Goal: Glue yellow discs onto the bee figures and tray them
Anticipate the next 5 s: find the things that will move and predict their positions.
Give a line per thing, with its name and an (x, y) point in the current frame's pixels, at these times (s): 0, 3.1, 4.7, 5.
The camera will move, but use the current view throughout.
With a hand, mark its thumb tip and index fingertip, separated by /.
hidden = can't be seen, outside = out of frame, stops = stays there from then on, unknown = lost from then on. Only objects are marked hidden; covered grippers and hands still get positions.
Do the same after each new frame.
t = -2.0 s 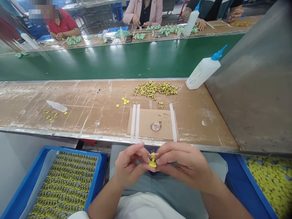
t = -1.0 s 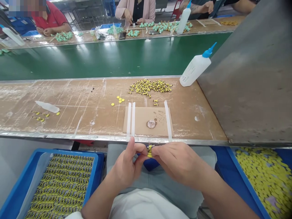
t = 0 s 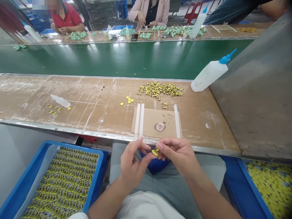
yellow and black bee figure: (165, 108) (165, 108) (168, 103) (180, 102)
right hand: (156, 146)/(156, 148) (167, 109)/(169, 107) (168, 104)/(169, 105) (181, 100)/(179, 102)

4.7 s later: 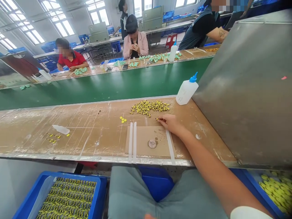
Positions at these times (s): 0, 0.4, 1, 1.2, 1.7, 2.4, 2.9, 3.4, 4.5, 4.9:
yellow and black bee figure: (157, 119) (165, 118) (172, 118) (173, 120) (170, 125) (151, 141) (150, 142) (151, 141) (155, 139) (146, 149)
yellow disc: hidden hidden (165, 213) (135, 160) (136, 140) (136, 141) (137, 141) (137, 141) (136, 143) (142, 152)
right hand: (157, 121)/(159, 121) (164, 117)/(166, 118) (172, 120)/(173, 117) (175, 118)/(174, 118) (169, 124)/(172, 123) (154, 141)/(152, 139) (153, 142)/(151, 140) (155, 141)/(153, 139) (158, 137)/(159, 132) (150, 149)/(150, 146)

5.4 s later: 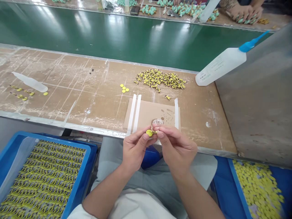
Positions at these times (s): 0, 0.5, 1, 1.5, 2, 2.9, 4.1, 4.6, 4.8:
yellow and black bee figure: (154, 132) (153, 133) (152, 134) (153, 134) (149, 134) (149, 146) (158, 158) (184, 166) (193, 169)
yellow disc: (149, 133) (149, 133) (149, 134) (149, 134) (147, 136) (148, 150) (158, 168) (183, 176) (191, 179)
left hand: (148, 134)/(150, 127) (147, 134)/(150, 127) (148, 136)/(149, 128) (147, 136)/(149, 129) (146, 138)/(147, 130) (150, 152)/(140, 137) (153, 167)/(141, 139) (164, 166)/(182, 148) (171, 166)/(194, 149)
right hand: (159, 133)/(160, 131) (156, 134)/(159, 132) (155, 135)/(157, 134) (157, 134)/(158, 134) (153, 135)/(153, 135) (150, 148)/(152, 137) (168, 170)/(168, 175) (191, 178)/(186, 179) (198, 183)/(196, 183)

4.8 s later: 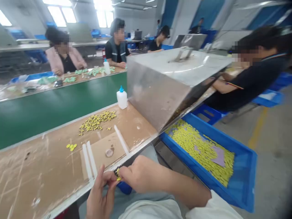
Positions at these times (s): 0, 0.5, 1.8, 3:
yellow and black bee figure: (118, 173) (148, 164) (163, 147) (155, 156)
yellow disc: (119, 179) (148, 169) (164, 151) (156, 160)
left hand: (112, 181)/(101, 166) (144, 167)/(142, 151) (158, 151)/(158, 135) (152, 163)/(141, 145)
right hand: (123, 177)/(127, 177) (150, 172)/(153, 169) (165, 154)/(165, 154) (155, 154)/(153, 157)

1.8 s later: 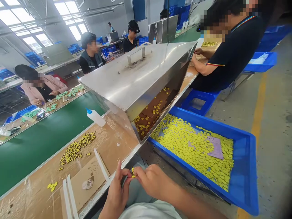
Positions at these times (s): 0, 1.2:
yellow and black bee figure: (133, 171) (109, 198)
yellow disc: (134, 176) (109, 204)
left hand: (128, 178)/(120, 163) (111, 205)/(88, 192)
right hand: (139, 177)/(138, 178) (105, 198)/(113, 195)

